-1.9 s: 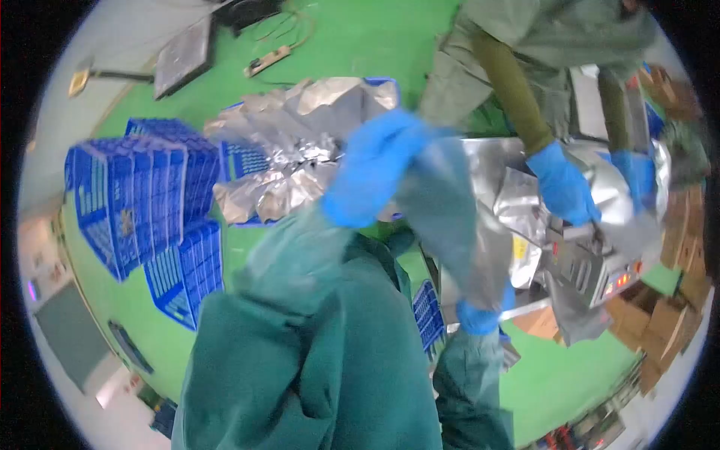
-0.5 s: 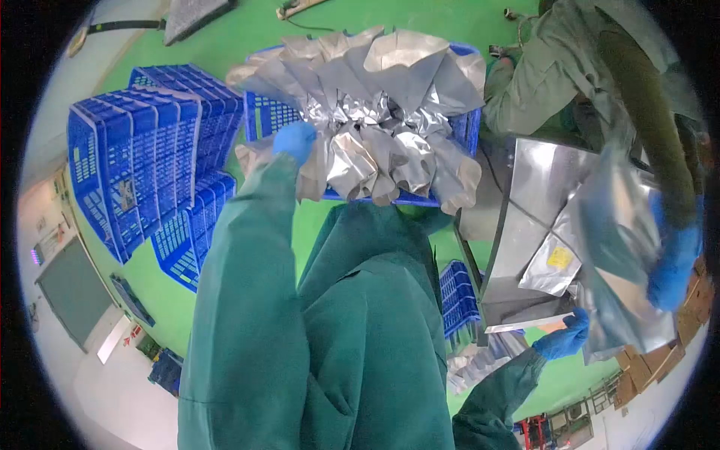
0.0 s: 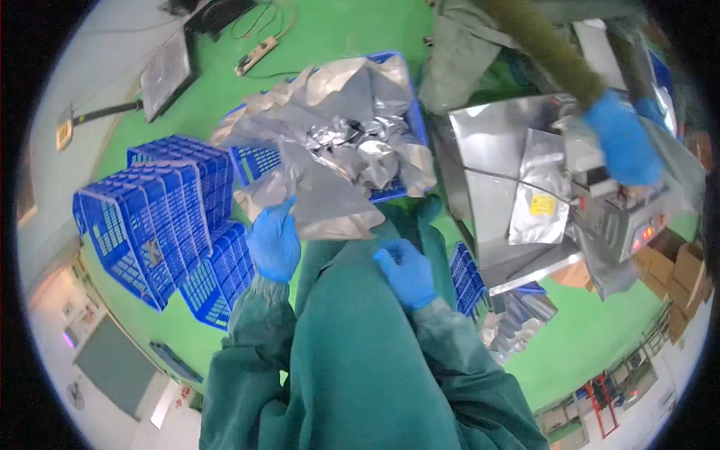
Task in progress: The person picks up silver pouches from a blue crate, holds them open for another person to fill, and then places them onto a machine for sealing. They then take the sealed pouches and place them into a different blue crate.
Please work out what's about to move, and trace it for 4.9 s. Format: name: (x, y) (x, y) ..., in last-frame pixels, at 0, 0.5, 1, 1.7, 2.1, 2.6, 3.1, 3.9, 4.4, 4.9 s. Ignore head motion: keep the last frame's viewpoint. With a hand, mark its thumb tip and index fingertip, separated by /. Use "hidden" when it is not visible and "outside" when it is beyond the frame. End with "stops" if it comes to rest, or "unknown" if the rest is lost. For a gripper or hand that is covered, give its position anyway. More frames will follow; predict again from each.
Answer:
silver foil pouch: (600, 162) (612, 140) (612, 140) hidden hidden hidden hidden hidden hidden hidden
silver foil pouch: (321, 197) (526, 238) (546, 223) (534, 194) (636, 171) (636, 171) (636, 171) (636, 171) hidden hidden
silver foil pouch: (325, 181) (325, 181) (325, 181) (324, 177) (317, 181) (355, 211) (574, 311) (527, 225) (510, 220) (545, 255)
left hand: (285, 216)/(291, 202) (496, 205)/(504, 184) (543, 171)/(539, 171) (336, 186)/(335, 185) (305, 204)/(303, 205) (321, 229)/(312, 222) (500, 219)/(492, 204) (331, 173)/(337, 161) (342, 159)/(346, 149) (341, 151)/(341, 148)
right hand: (385, 252)/(394, 250) (519, 262)/(530, 267) (548, 255)/(549, 258) (581, 246)/(577, 252) (498, 270)/(500, 267) (364, 258)/(364, 251) (546, 321)/(552, 313) (547, 246)/(559, 243) (544, 235)/(547, 230) (498, 252)/(503, 246)

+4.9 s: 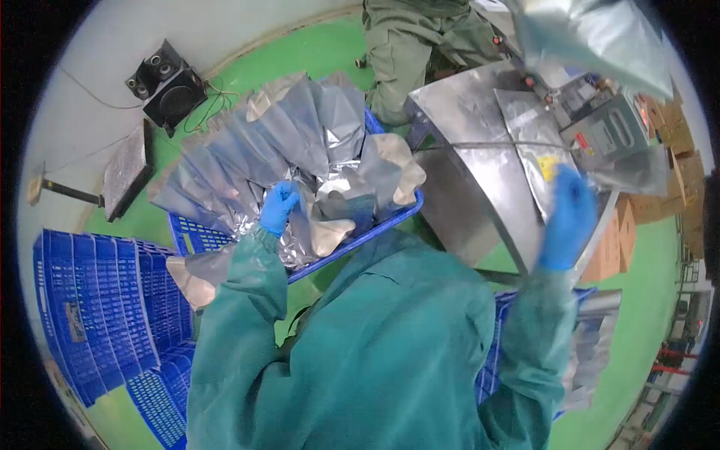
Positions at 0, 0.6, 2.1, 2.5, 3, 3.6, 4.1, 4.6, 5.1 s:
silver foil pouch: (313, 227) (380, 85) (525, 92) (571, 19) (571, 19) (571, 19) (571, 19) (571, 19) hidden
silver foil pouch: (347, 202) hidden (349, 204) (349, 206) (337, 204) (493, 81) (560, 155) (551, 113) (526, 106)
left hand: (296, 195)/(295, 193) (283, 19)/(290, 17) (321, 197)/(326, 195) (331, 192)/(345, 186) (319, 199)/(326, 195) (409, 105)/(425, 87) (508, 155)/(512, 145) (478, 75)/(476, 72) (361, 120)/(369, 107)
right hand: (552, 185)/(552, 175) (458, 159)/(466, 157) (552, 146)/(554, 141) (398, 208)/(403, 193) (350, 220)/(358, 220) (560, 64)/(550, 61) (596, 171)/(594, 161) (584, 149)/(583, 149) (564, 134)/(563, 134)

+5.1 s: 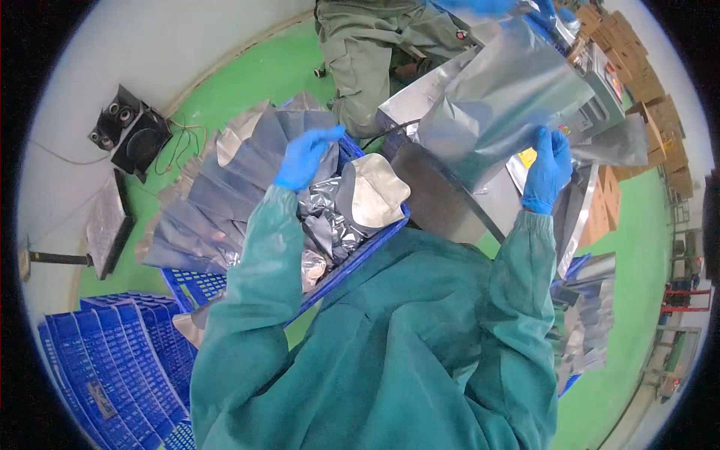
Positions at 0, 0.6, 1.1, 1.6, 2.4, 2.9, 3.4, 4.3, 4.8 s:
silver foil pouch: (501, 103) (549, 70) hidden hidden hidden hidden hidden hidden hidden
silver foil pouch: (371, 193) (372, 196) (408, 201) (527, 50) (495, 89) (492, 93) (510, 69) (541, 28) (541, 28)
silver foil pouch: (191, 326) (191, 326) (191, 326) (191, 326) (191, 326) (211, 287) (283, 261) (580, 154) (528, 129)
left hand: (335, 146)/(341, 130) (351, 179)/(353, 179) (355, 142)/(359, 151) outside (164, 265)/(173, 249) (219, 307)/(222, 299) unknown
right hand: (543, 131)/(541, 129) (499, 139)/(520, 136) (418, 228)/(418, 213) (573, 114)/(573, 117) (548, 127)/(545, 126) (522, 131)/(516, 128) unknown

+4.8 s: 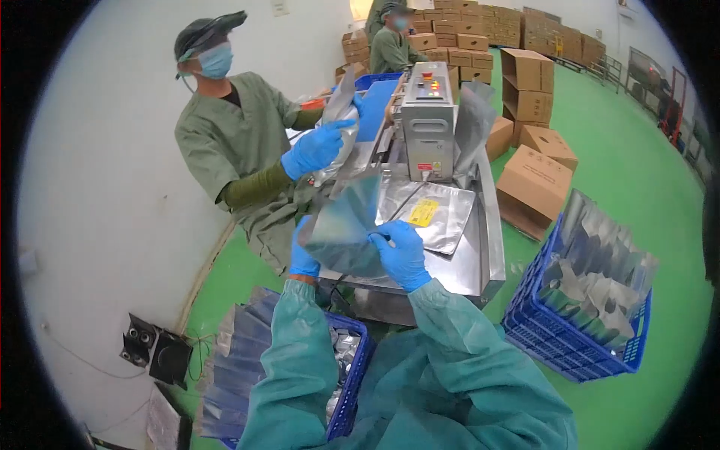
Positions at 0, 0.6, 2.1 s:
left hand: (325, 226)/(324, 220) (297, 219)/(301, 216) (172, 412)/(175, 410)
right hand: (376, 236)/(381, 231) (403, 223)/(399, 219) (327, 306)/(322, 295)

